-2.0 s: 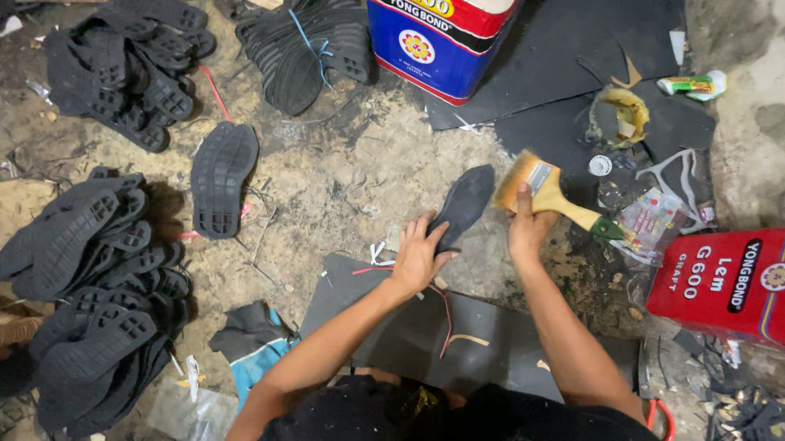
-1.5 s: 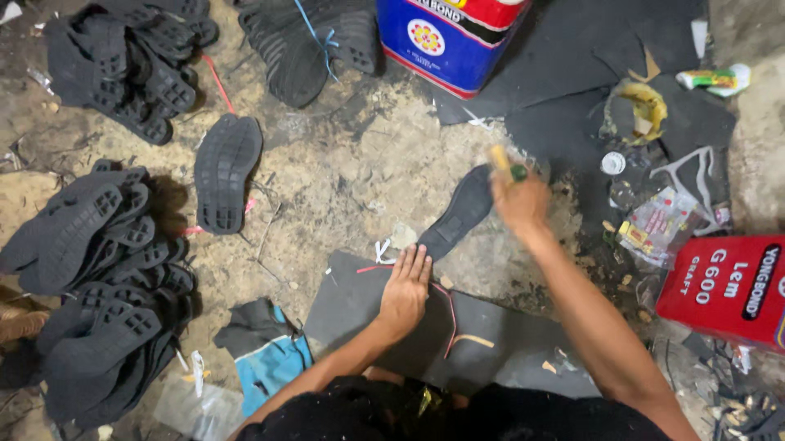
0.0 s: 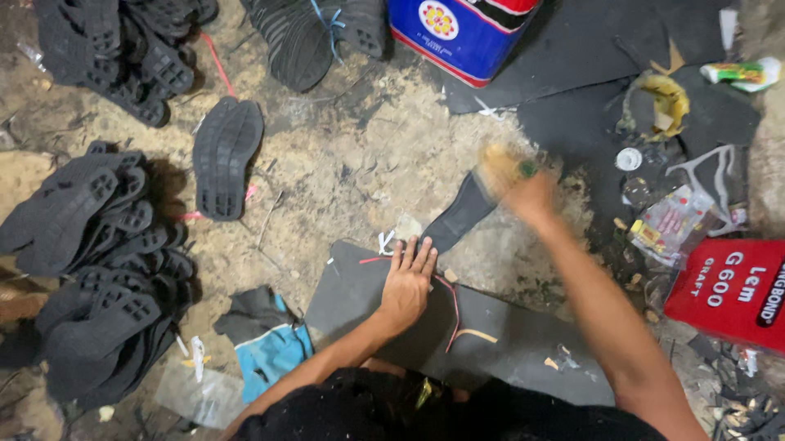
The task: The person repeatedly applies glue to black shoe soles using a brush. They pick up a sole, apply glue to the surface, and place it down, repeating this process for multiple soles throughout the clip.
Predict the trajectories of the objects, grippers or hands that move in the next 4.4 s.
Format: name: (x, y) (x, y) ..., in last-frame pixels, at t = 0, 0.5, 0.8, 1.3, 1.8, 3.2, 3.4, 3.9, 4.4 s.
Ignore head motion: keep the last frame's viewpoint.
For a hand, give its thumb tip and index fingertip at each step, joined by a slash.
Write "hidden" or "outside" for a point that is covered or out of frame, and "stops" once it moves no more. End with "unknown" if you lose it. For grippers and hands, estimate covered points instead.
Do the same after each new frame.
wooden-handled paint brush: (505, 169) (547, 218) (551, 211) (538, 213) (542, 227) (474, 164) (462, 218) (473, 183) (566, 220)
black shoe sole: (462, 213) (475, 193) (284, 224) (90, 352) stops
black shoe sole: (222, 159) (222, 159) (222, 159) (222, 160) (316, 170) (452, 221) (461, 207) (458, 213) (471, 208)
left hand: (429, 284)/(431, 250) (443, 237)/(439, 216) (267, 258)/(275, 258) (245, 222)/(221, 209) (323, 174)/(315, 170) (433, 290)/(437, 259) (433, 292)/(436, 260) (436, 286)/(437, 259) (478, 196)/(463, 191)
right hand: (492, 177)/(499, 168) (522, 213)/(527, 209) (524, 208)/(526, 205) (511, 212)/(511, 216) (521, 231)/(537, 234) (460, 184)/(464, 171) (461, 219)/(450, 207) (464, 206)/(472, 197) (537, 211)/(548, 202)

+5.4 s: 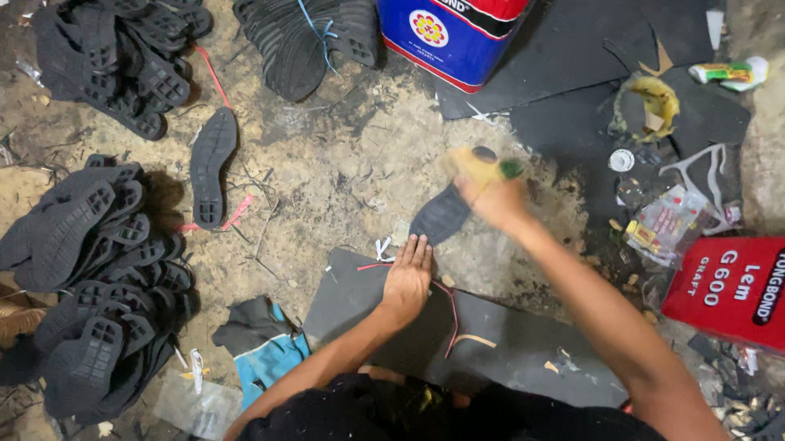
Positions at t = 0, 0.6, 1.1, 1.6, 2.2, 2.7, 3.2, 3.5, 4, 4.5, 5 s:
wooden-handled paint brush: (483, 169) (526, 134) (571, 213) (589, 195) (606, 200) (595, 196) (478, 206) (513, 186) (545, 187) (489, 228) (493, 202)
black shoe sole: (450, 205) (455, 197) (448, 185) (392, 190) (148, 102) (439, 232) (434, 239) (477, 218) (464, 198) (481, 209) (472, 220)
left hand: (426, 285)/(426, 247) (432, 272)/(429, 240) (419, 196)/(422, 202) (388, 226)/(393, 202) (228, 188)/(190, 155) (432, 265)/(450, 243) (409, 254)/(413, 244) (458, 281)/(446, 225) (441, 261)/(448, 225) (443, 273)/(445, 248) (437, 289)/(441, 258)
right hand: (460, 186)/(464, 174) (501, 145)/(510, 143) (543, 203)/(553, 199) (565, 186)/(583, 178) (576, 188)/(589, 177) (567, 185)/(575, 175) (471, 214)/(480, 200) (487, 193)/(490, 191) (520, 185)/(520, 185) (474, 227)/(488, 215) (479, 217)/(484, 202)

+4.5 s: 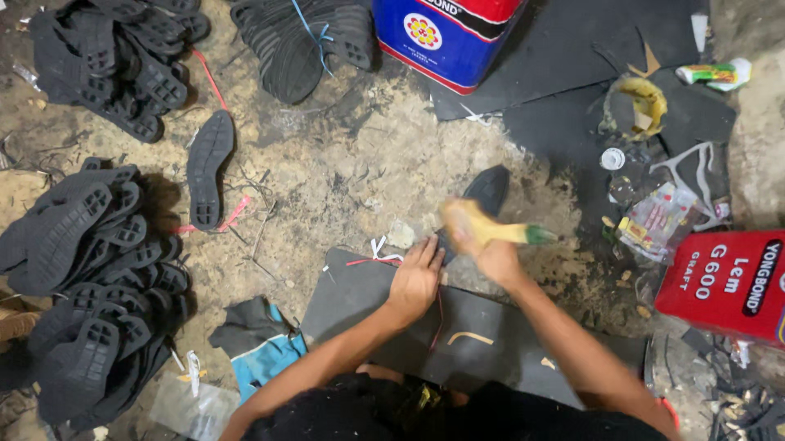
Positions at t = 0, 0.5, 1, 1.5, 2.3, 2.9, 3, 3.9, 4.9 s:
wooden-handled paint brush: (485, 227) (488, 201) (517, 160) (488, 187) (529, 166) (563, 213) (557, 211) (563, 233) (464, 209)
black shoe sole: (476, 208) (468, 220) (471, 215) (465, 221) (472, 213) (376, 225) (278, 236) (73, 316) (73, 316)
black shoe sole: (207, 169) (207, 169) (207, 169) (207, 169) (207, 169) (207, 169) (207, 169) (224, 152) (447, 212)
left hand: (439, 273)/(441, 247) (434, 289)/(438, 258) (434, 288)/(437, 257) (429, 294)/(435, 262) (440, 283)/(439, 260) (347, 250)/(353, 238) (262, 279)/(266, 266) (229, 182)/(207, 179) (427, 300)/(432, 268)
right hand: (470, 226)/(483, 214) (474, 216)/(479, 202) (509, 163)/(520, 152) (468, 211)/(471, 202) (517, 171)/(534, 171) (533, 212)/(542, 204) (529, 211)/(538, 203) (533, 232)/(538, 227) (465, 222)/(467, 206)

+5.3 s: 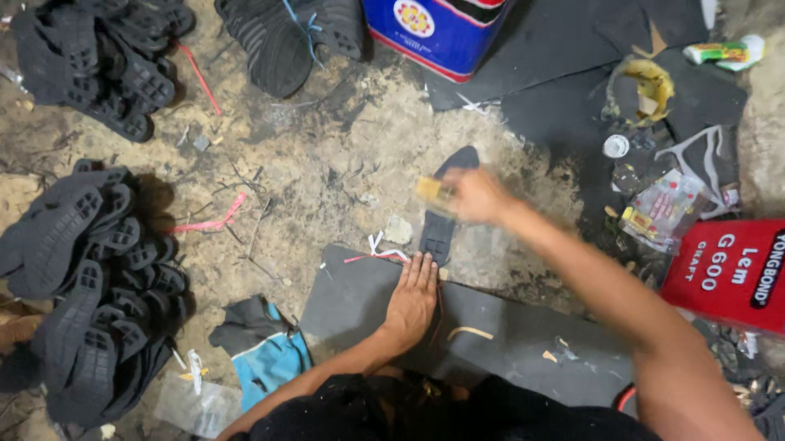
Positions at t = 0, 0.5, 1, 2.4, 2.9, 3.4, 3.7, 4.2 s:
wooden-handled paint brush: (435, 192) (495, 158) (484, 136) (482, 166) (506, 128) (499, 143) (548, 158) (597, 199)
black shoe sole: (444, 208) (447, 206) (448, 206) (443, 210) (450, 197) (448, 199) (454, 195) (186, 90)
left hand: (429, 294)/(432, 263) (432, 292)/(433, 263) (429, 296)/(433, 264) (421, 276)/(423, 245) (422, 276)/(424, 244) (422, 275)/(424, 244) (429, 251)/(412, 214) (209, 151)/(190, 128)
right hand: (439, 201)/(441, 191) (477, 187)/(483, 168) (474, 156)/(476, 148) (467, 179)/(474, 170) (481, 147)/(491, 147) (487, 146)/(495, 128) (515, 158)/(526, 151) (564, 190)/(578, 186)

